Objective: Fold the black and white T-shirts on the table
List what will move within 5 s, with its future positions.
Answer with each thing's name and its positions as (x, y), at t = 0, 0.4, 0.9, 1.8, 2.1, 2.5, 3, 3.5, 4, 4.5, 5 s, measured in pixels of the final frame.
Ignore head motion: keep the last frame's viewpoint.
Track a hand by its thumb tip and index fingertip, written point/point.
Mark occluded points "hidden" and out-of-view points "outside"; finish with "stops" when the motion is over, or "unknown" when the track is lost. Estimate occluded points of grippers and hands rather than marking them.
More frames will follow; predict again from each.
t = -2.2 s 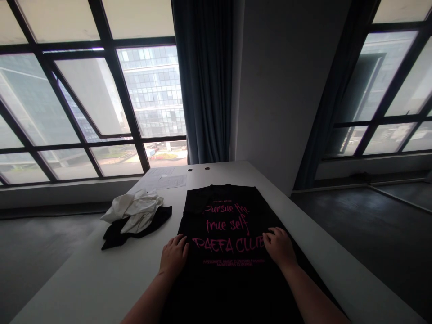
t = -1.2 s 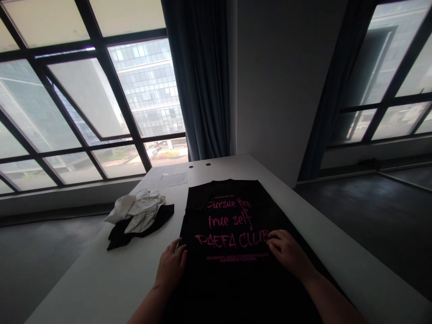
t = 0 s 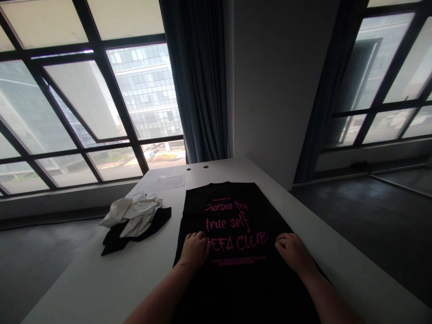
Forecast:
left hand: (209, 241)/(209, 245) (205, 249)/(207, 237) (205, 251)/(206, 238) (207, 242)/(209, 234) (205, 242)/(207, 234) (205, 242)/(207, 234) (206, 243)/(208, 234) (206, 244)/(209, 235) (206, 242)/(209, 235) (205, 242)/(208, 235) (201, 240)/(204, 235)
right hand: (276, 240)/(277, 248) (274, 241)/(270, 233) (266, 241)/(261, 233) (263, 235)/(260, 229) (263, 234)/(260, 229) (264, 234)/(260, 228) (263, 234)/(260, 228) (263, 234)/(259, 228) (263, 234)/(259, 228) (268, 232)/(265, 228) (274, 231)/(273, 232)

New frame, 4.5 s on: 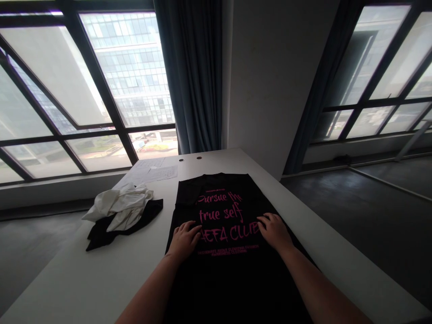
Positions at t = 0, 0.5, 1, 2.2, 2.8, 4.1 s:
left hand: (199, 234)/(202, 227) (194, 231)/(197, 227) (183, 234)/(187, 233) (185, 247)/(185, 254) (190, 248)/(191, 254) (201, 251)/(206, 249)
right hand: (260, 222)/(257, 218) (267, 221)/(265, 222) (270, 221)/(269, 224) (271, 222)/(270, 226) (271, 227)/(272, 233) (265, 233)/(266, 241)

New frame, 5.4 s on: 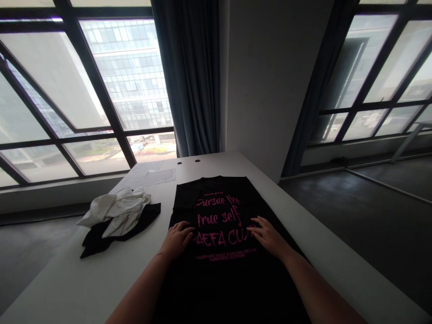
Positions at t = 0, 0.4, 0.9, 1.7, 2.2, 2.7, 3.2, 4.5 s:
black T-shirt with pink lettering: (221, 238) (221, 238) (221, 238) (221, 238) (221, 238) (221, 238) (221, 238) (219, 227)
left hand: (191, 234)/(195, 229) (187, 235)/(191, 232) (180, 237)/(180, 236) (168, 263)/(173, 246) (158, 314)/(168, 286) outside (151, 301)/(159, 284) (157, 315)/(156, 305)
right hand: (252, 232)/(247, 229) (255, 230)/(253, 221) (257, 230)/(256, 220) (265, 243)/(261, 230) (295, 274)/(285, 257) (298, 282)/(290, 262) (211, 213)/(211, 214) (188, 181)/(190, 183)

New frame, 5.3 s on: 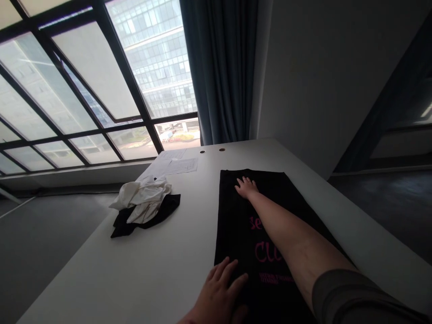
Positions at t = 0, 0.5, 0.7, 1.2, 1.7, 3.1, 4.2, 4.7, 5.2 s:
black T-shirt with pink lettering: (267, 236) (254, 231) (254, 231) (254, 231) (254, 231) (248, 250) (246, 242) stops
left hand: (246, 314)/(248, 277) (242, 311)/(246, 274) (237, 311)/(241, 273) (213, 295)/(215, 260) outside/(233, 308) outside (210, 229)/(212, 224) (216, 177)/(213, 174) (217, 170)/(214, 171)
right hand: (235, 186)/(238, 179) (235, 186)/(238, 179) (233, 185)/(236, 178) (223, 182)/(225, 176) (222, 214)/(220, 205) outside (352, 304)/(340, 280) (324, 255)/(318, 238) (324, 255)/(318, 239)

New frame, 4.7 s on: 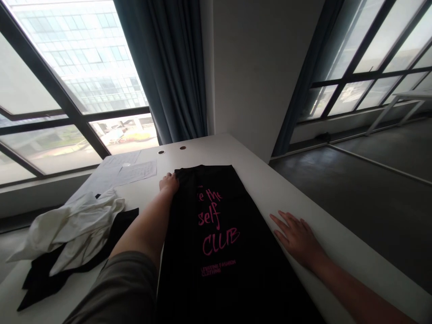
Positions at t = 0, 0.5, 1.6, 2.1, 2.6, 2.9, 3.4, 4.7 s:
black T-shirt with pink lettering: (217, 236) (217, 234) (216, 233) (216, 233) (216, 239) (215, 241) (210, 241) (198, 249)
left hand: (179, 179)/(176, 177) (180, 172)/(177, 172) (195, 173)/(189, 170) (216, 195)/(217, 190) (296, 303)/(307, 298) (283, 307)/(293, 306) outside outside
right hand: (277, 230)/(271, 217) (277, 231)/(271, 217) (277, 230)/(271, 217) (276, 229)/(270, 216) (286, 213)/(273, 208) (269, 215)/(258, 208) (233, 174)/(231, 173) (206, 243)/(196, 232)

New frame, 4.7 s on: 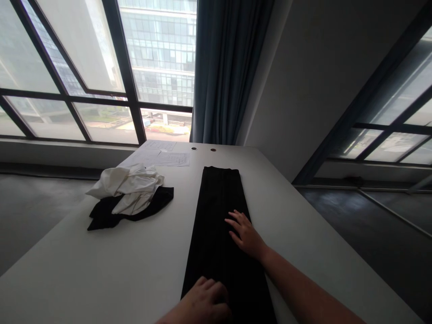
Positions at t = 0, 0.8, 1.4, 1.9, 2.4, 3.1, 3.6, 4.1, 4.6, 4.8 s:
black T-shirt with pink lettering: (221, 236) (225, 245) (226, 244) (227, 244) (236, 265) (229, 237) (227, 240) (232, 244) (233, 250) (236, 273)
left hand: outside/(230, 318) outside outside outside/(193, 311) outside (197, 246)/(194, 238) (203, 271)/(210, 255) (183, 307)/(191, 298) (184, 317)/(191, 317) outside
right hand: (231, 232)/(224, 221) outside outside outside/(256, 323) outside (265, 255)/(262, 242) (252, 278)/(245, 255) (289, 320)/(277, 305) outside outside

